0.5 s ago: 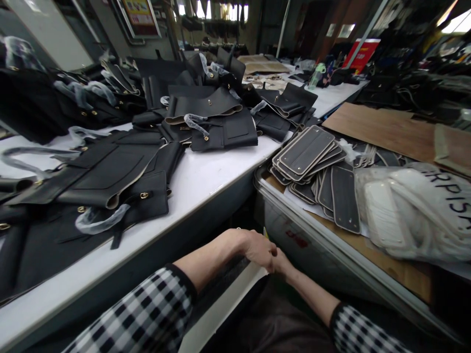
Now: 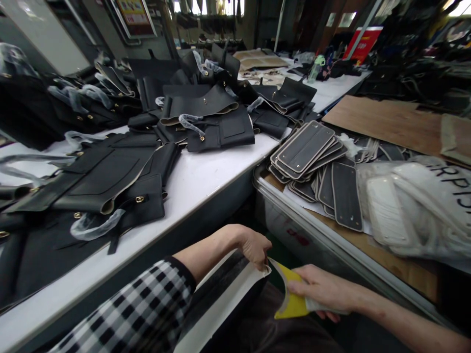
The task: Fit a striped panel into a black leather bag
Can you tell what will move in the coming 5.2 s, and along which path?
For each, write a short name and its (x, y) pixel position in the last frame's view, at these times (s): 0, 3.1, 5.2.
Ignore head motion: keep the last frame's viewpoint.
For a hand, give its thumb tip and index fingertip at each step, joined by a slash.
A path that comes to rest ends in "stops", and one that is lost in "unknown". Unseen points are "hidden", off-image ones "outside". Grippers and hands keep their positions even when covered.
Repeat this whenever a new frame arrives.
black leather bag with striped panel: (221, 297) (223, 295) (227, 271)
yellow notched plastic tool: (293, 294) (298, 286) hidden
left hand: (262, 275)/(270, 260) (256, 263)/(260, 257) (226, 232)/(231, 249)
right hand: (289, 285)/(294, 296) (279, 282)/(273, 286) unknown

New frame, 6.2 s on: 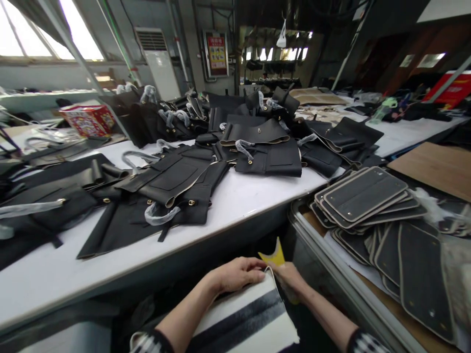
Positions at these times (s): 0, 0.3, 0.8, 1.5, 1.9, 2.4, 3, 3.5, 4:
black leather bag with striped panel: (239, 318) (242, 321) (249, 313) (249, 311) (250, 309) (247, 313) (244, 316) (232, 326) (226, 330)
yellow notched plastic tool: hidden (289, 277) (276, 264) (281, 264) (281, 262) (283, 268) (284, 271) (285, 282) (286, 285)
left hand: (268, 277)/(269, 268) (270, 280)/(264, 259) (271, 280)/(258, 249) (271, 278)/(267, 258) (271, 273)/(275, 266) (271, 273)/(277, 264) (268, 275)/(277, 272) (272, 280)/(271, 283) (263, 270)/(266, 268)

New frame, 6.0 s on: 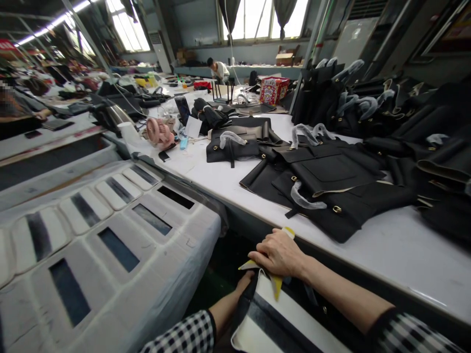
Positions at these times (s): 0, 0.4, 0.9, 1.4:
yellow notched plastic tool: (274, 267) (275, 267) (280, 271) (282, 273)
right hand: (249, 253)/(266, 260) (250, 256)/(267, 261) (252, 261)/(268, 264) (255, 265)/(270, 269)

